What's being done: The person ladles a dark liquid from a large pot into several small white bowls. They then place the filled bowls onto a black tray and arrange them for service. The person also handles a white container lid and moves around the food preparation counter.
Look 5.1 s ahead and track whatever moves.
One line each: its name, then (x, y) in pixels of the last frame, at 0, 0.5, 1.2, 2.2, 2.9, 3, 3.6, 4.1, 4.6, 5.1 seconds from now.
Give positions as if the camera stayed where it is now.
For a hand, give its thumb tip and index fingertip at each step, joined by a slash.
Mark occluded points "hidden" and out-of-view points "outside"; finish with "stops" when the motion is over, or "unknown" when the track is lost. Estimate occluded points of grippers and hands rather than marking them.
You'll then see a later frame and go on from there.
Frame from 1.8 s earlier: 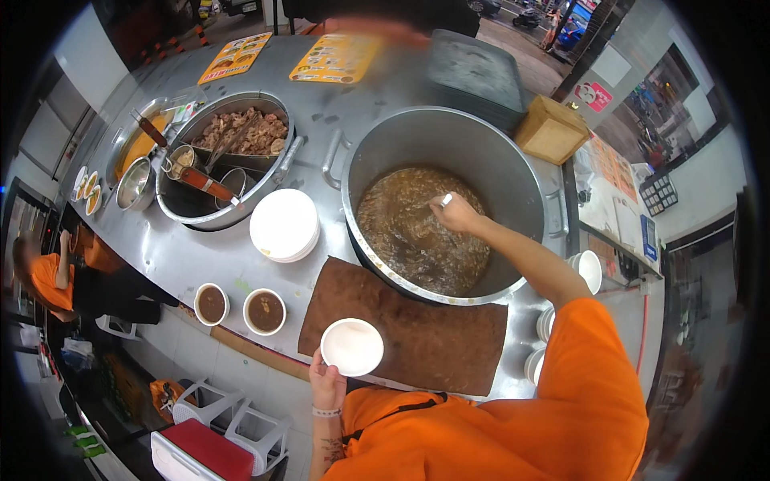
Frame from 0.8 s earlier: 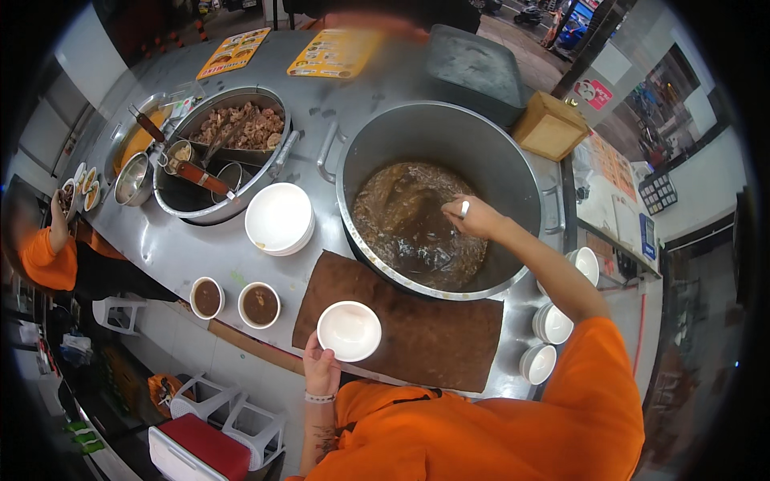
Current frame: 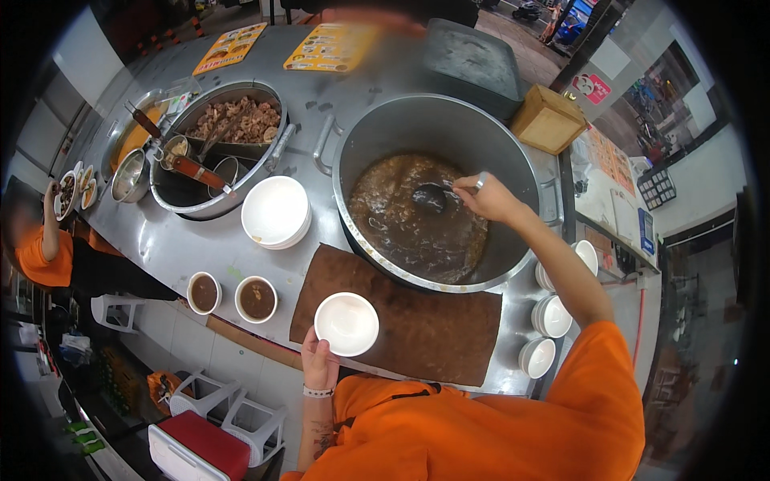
long metal ladle: (450, 191) (489, 179) (558, 125) (569, 114) (584, 112) (581, 112) (579, 110) (551, 117) (470, 174) (401, 187)
small white soup bowl: (346, 323) (347, 304) (413, 198) (433, 184) (435, 179) (435, 179) (433, 180) (426, 178) (377, 210) (340, 266)
left hand: (325, 341)/(327, 318) (321, 321)/(325, 299) (401, 200)/(394, 204) (419, 180)/(420, 189) (420, 180)/(421, 186) (420, 180)/(422, 186) (419, 181)/(420, 186) (407, 181)/(412, 187) (346, 221)/(358, 222) (309, 290)/(319, 278)
right hand: (460, 189)/(458, 188) (522, 132)/(523, 144) (633, 55)/(625, 71) (639, 44)/(629, 60) (649, 69)/(636, 82) (653, 72)/(637, 78) (665, 61)/(650, 67) (599, 52)/(597, 68) (485, 130)/(489, 136) (396, 152)/(403, 158)

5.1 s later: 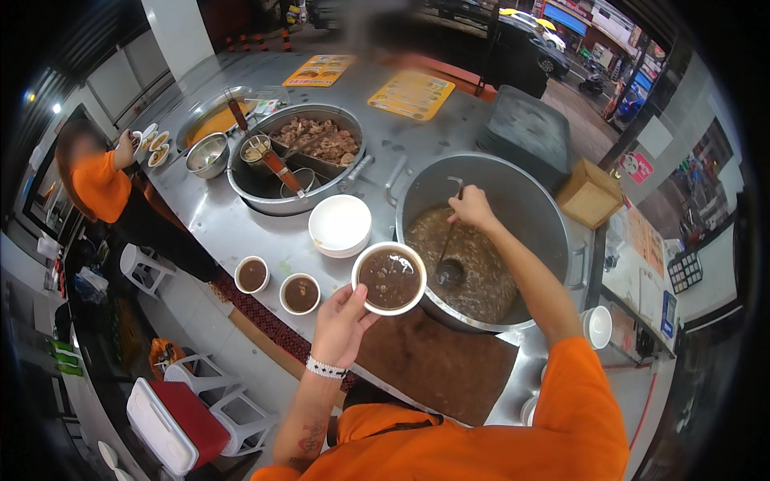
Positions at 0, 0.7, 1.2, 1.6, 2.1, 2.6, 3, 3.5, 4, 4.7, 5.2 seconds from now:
long metal ladle: (451, 231) (426, 226) hidden hidden hidden hidden hidden hidden hidden hidden hidden
small white soup bowl: (389, 278) (325, 312) (267, 315) (223, 296) (203, 261) (221, 254) (210, 263) (225, 249) stops
left hand: (360, 287)/(369, 283) (312, 326)/(321, 317) (261, 322)/(277, 316) (220, 305)/(232, 300) (202, 270)/(212, 268) (218, 263)/(227, 263) (213, 270)/(218, 269) (224, 260)/(238, 266) (243, 302)/(249, 309) (247, 273)/(250, 285) (243, 276)/(246, 291)
right hand: (453, 200)/(457, 207) (421, 202)/(422, 200) (462, 207)/(471, 207) (452, 266)/(457, 260) (371, 338)/(381, 327) (326, 338)/(335, 333) (314, 320)/(327, 316) (429, 221)/(428, 216) (508, 136)/(511, 136) (501, 143)/(503, 144) (503, 101)/(510, 105)

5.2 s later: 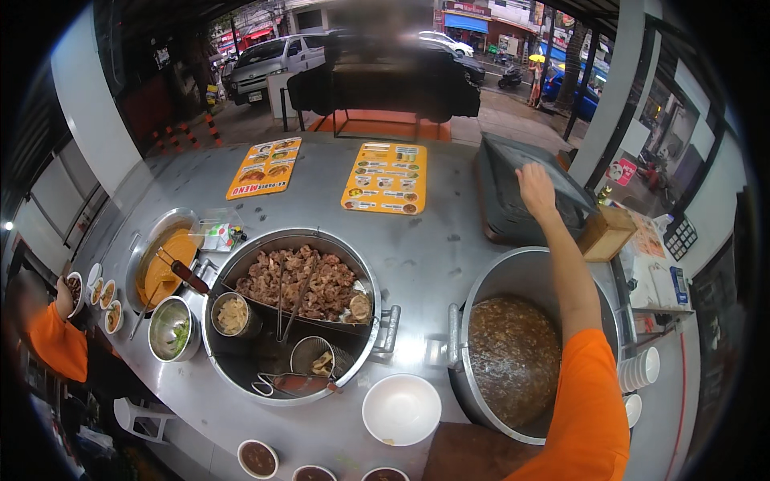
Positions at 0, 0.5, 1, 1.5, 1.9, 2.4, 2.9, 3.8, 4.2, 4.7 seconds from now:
black serving tray: (538, 174) (549, 116) (603, 400) hidden hidden hidden hidden hidden hidden hidden
left hand: (275, 446)/(285, 457) outside outside unknown
right hand: (517, 173)/(524, 175) (571, 90)/(578, 93) unknown

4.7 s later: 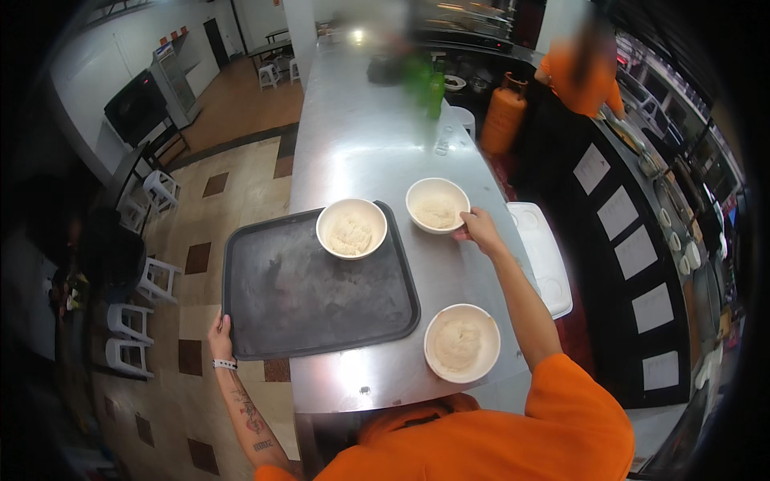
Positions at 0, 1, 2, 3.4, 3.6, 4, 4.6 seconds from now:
black serving tray: (319, 283) (363, 262) (386, 258) (389, 263) (389, 266) (395, 260) (395, 260)
white bowl of rice: (351, 228) (351, 228) (351, 228) (351, 228) (351, 228) (432, 190) (419, 193)
white bowl of rice: (438, 204) (343, 246) (369, 230) (372, 209) (371, 202) stops
white bowl of rice: (462, 343) (462, 343) (370, 315) (306, 225) (306, 225) (306, 220) (301, 216)
left hand: (226, 316)/(223, 308) (274, 294)/(267, 286) (302, 300)/(289, 289) (303, 305)/(293, 298) (307, 300)/(288, 292) (321, 249)/(282, 231) (318, 246)/(275, 228)
right hand: (461, 208)/(455, 217) (377, 245)/(371, 250) (405, 307)/(399, 315) (372, 232)/(390, 227) (381, 234)/(394, 222) (435, 214)/(457, 199) (378, 225)/(392, 223)

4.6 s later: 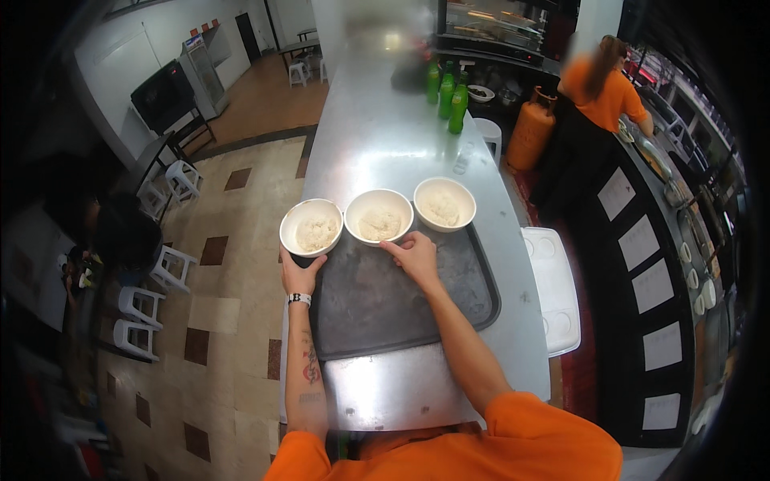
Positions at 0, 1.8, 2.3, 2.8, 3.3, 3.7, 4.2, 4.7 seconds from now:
white bowl of rice: (379, 216) (344, 226) stops
left hand: (325, 260)/(283, 237) (522, 452)/(530, 429) (537, 421)/(530, 403) (629, 357)/(629, 345) (691, 318)/(691, 299) (693, 315)/(693, 296) (698, 315)/(699, 296) (693, 321)/(694, 297)
right hand: (385, 245)/(402, 243) (505, 466)/(497, 473) (556, 443)/(556, 443) (645, 380)/(646, 377) (695, 324)/(699, 317) (696, 318)/(697, 306) (699, 321)/(702, 306) (694, 324)/(696, 302)

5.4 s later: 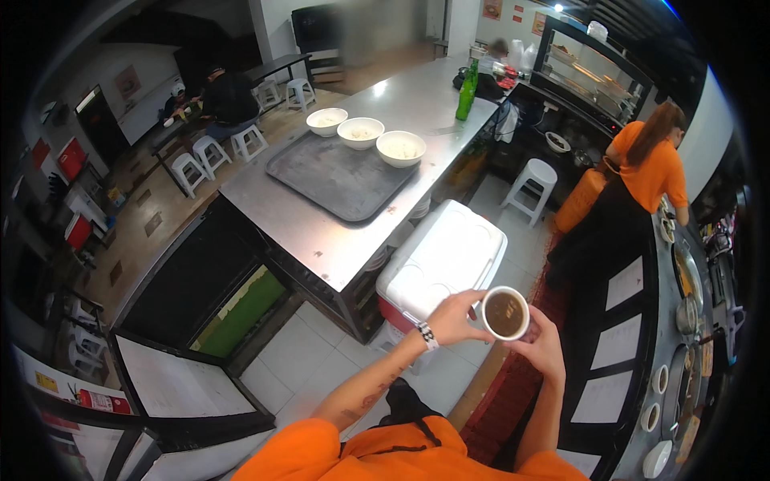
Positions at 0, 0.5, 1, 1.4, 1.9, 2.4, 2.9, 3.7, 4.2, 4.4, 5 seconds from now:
small white soup bowl: (504, 314) (396, 204) (362, 174) (364, 169) (373, 170) (366, 162) stops
left hand: (491, 340)/(492, 294) (389, 231)/(384, 198) (354, 199)/(361, 174) (356, 192)/(366, 170) (365, 192)/(375, 171) (358, 183)/(367, 165) (356, 180)/(363, 165) (351, 190)/(338, 169) (507, 378)/(521, 352) (538, 416)/(559, 394) (494, 392)/(505, 363)
right hand: (507, 344)/(515, 307) (408, 233)/(415, 202) (370, 201)/(383, 182) (367, 197)/(385, 179) (376, 198)/(396, 180) (366, 186)/(387, 172) (361, 181)/(383, 168) (527, 394)/(536, 401) (638, 422)/(656, 438) (643, 413)/(661, 427) (648, 416)/(663, 418)

